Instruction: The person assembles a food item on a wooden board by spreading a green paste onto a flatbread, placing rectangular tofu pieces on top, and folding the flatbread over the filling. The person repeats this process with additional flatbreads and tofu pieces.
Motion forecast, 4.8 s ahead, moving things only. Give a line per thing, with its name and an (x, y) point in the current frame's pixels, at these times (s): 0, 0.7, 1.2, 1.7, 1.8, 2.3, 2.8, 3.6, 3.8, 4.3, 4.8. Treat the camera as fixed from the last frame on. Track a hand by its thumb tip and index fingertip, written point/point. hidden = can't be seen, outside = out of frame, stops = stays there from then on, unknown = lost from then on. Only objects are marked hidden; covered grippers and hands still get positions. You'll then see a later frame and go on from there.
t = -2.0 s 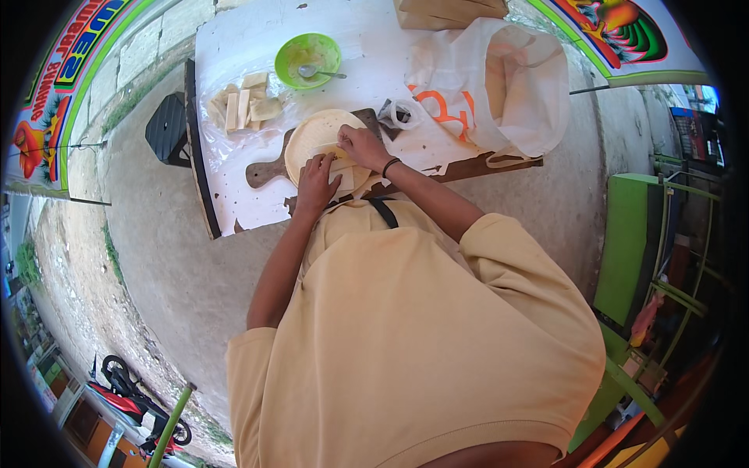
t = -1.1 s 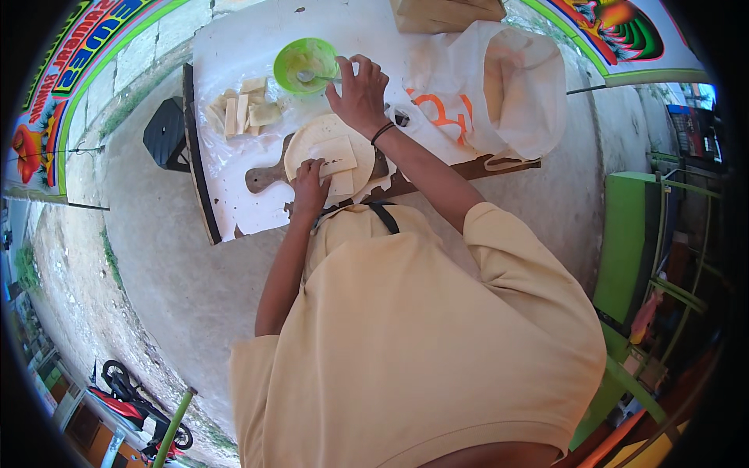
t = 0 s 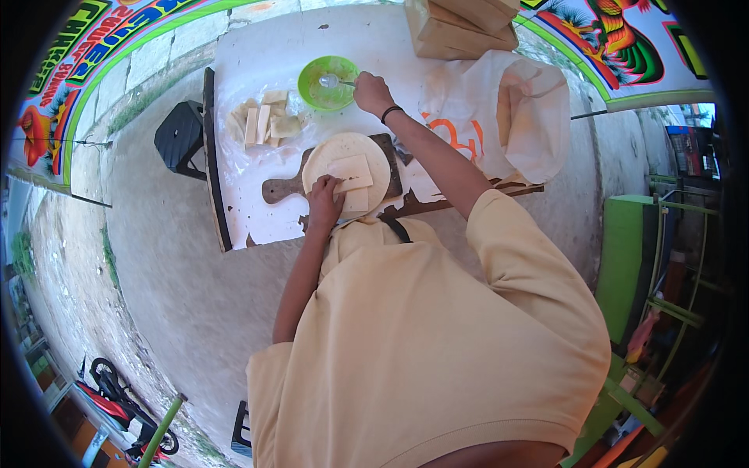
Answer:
metal spoon: (343, 82) (361, 173) (366, 173) (365, 176) (369, 175) (356, 177) (355, 85) (343, 85) (345, 82) (372, 120) (364, 159)
right hand: (354, 87)/(358, 84) (388, 175)/(384, 171) (396, 180)/(388, 173) (395, 186)/(386, 176) (398, 186)/(389, 175) (386, 188)/(374, 177) (375, 90)/(377, 90) (351, 71)/(355, 76) (355, 67)/(358, 73) (388, 105)/(387, 110) (367, 156)/(366, 158)

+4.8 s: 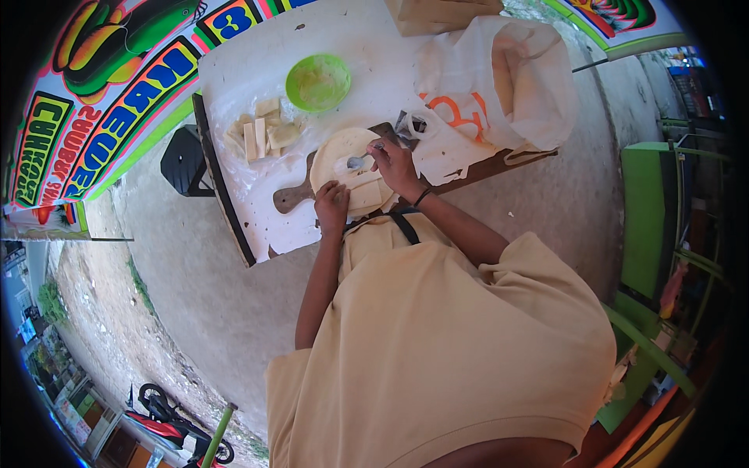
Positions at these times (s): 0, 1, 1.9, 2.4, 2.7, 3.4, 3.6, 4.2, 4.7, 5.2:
metal spoon: (367, 153) (370, 149) (334, 91) stops
left hand: (347, 192)/(342, 185) (347, 191)/(342, 185) (348, 191)/(346, 187) (344, 191)/(345, 180) (343, 179)/(337, 168) (347, 182)/(345, 172) stops
right hand: (370, 149)/(370, 151) (376, 140)/(376, 141) (372, 183)/(364, 165) (374, 181)/(365, 173) (367, 169)/(365, 165) (365, 179)/(359, 168) (362, 191)/(355, 169) (372, 191)/(365, 165) (364, 181)/(359, 155) (367, 188)/(360, 166)

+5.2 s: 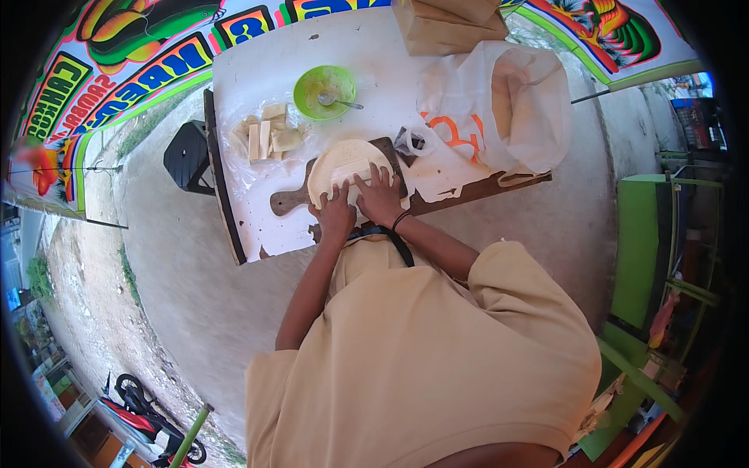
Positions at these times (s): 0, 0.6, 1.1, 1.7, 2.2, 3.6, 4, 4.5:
metal spoon: (339, 102) (339, 102) (339, 102) (339, 102) (339, 102) (341, 101) (353, 103) (367, 155)
right hand: (363, 197)/(358, 176) (362, 192)/(370, 169) (377, 170)/(379, 170) (369, 195)/(367, 169) (364, 190)/(369, 169) (358, 94)/(356, 99) (389, 97)/(380, 103) (386, 147)/(381, 148)

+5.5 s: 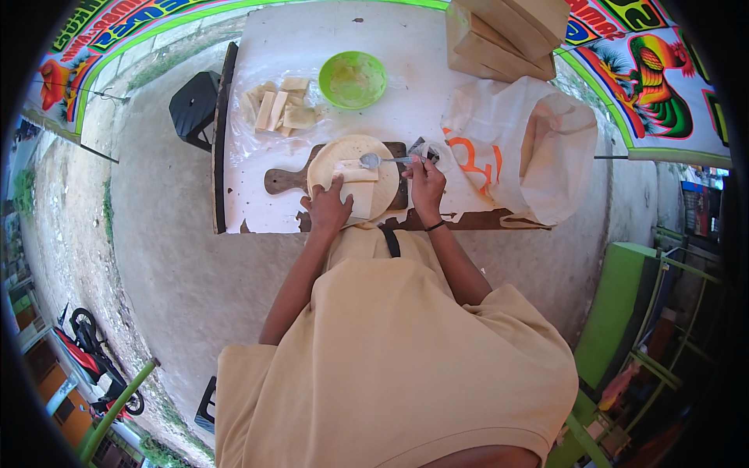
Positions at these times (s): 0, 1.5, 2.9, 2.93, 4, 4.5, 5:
metal spoon: (391, 160) (373, 90) (383, 153) (386, 143) (364, 96) stops
thin pale pastry wrapper: (357, 172) (357, 171) (357, 171) (358, 171) (355, 177) (356, 189) (353, 181)
left hand: (350, 201)/(338, 178) (350, 199)/(340, 178) (349, 201)/(339, 178) (349, 201)/(339, 178) (338, 184)/(349, 172) (341, 201)/(343, 194) (339, 186)/(332, 183)
right hand: (414, 158)/(408, 157) (384, 87)/(382, 85) (402, 158)/(400, 151) (407, 151)/(405, 144) (366, 187)/(362, 172) (376, 195)/(371, 188) (370, 179)/(370, 173)

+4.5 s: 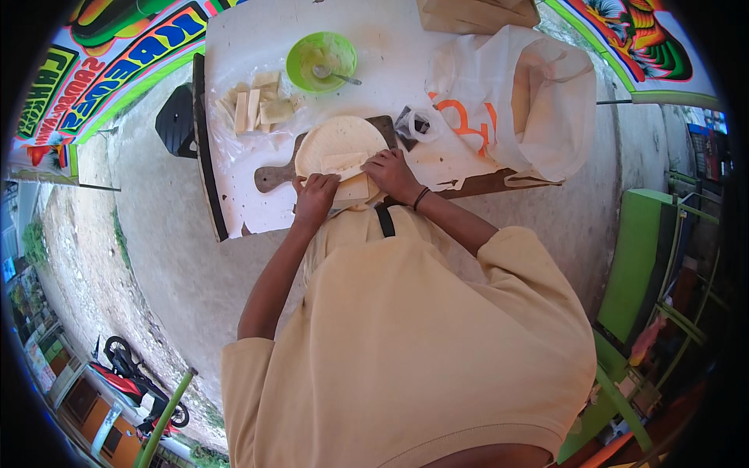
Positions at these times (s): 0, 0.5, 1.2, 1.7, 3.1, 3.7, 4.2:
left hand: (336, 186)/(336, 178) (331, 171)/(324, 169) (340, 187)/(336, 170) (345, 194)/(332, 173) (332, 177)/(322, 160) (342, 187)/(339, 178) (343, 182)/(338, 179)
right hand: (370, 173)/(364, 167) (361, 158)/(360, 152) (357, 182)/(356, 160) (353, 183)/(350, 157) (355, 168)/(357, 151) (360, 182)/(358, 172) (354, 167)/(358, 166)

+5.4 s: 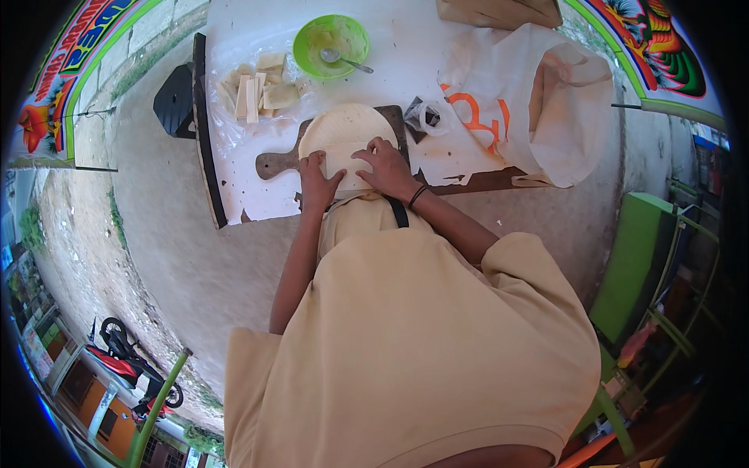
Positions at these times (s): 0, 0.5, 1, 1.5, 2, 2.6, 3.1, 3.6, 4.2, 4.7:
thin pale pastry wrapper: (345, 165) (348, 163) (349, 164) (352, 165) (352, 165) (352, 165) (352, 165) (359, 157) (342, 140) (343, 141)
left hand: (342, 173)/(322, 154) (339, 172)/(322, 152) (341, 173)/(321, 150) (347, 169)/(321, 146) (344, 169)/(322, 149) (340, 167)/(321, 148) (343, 175)/(322, 153) (343, 154)/(336, 157) (339, 155)/(336, 162) (340, 154)/(336, 163)
right hand: (362, 173)/(356, 162) (361, 188)/(360, 187) (359, 166)/(361, 160) (347, 64)/(369, 64) (398, 69)/(408, 68) (424, 112)/(425, 111) (431, 108)/(432, 106) (361, 145)/(363, 143) (346, 156)/(348, 154) (353, 159)/(350, 157)

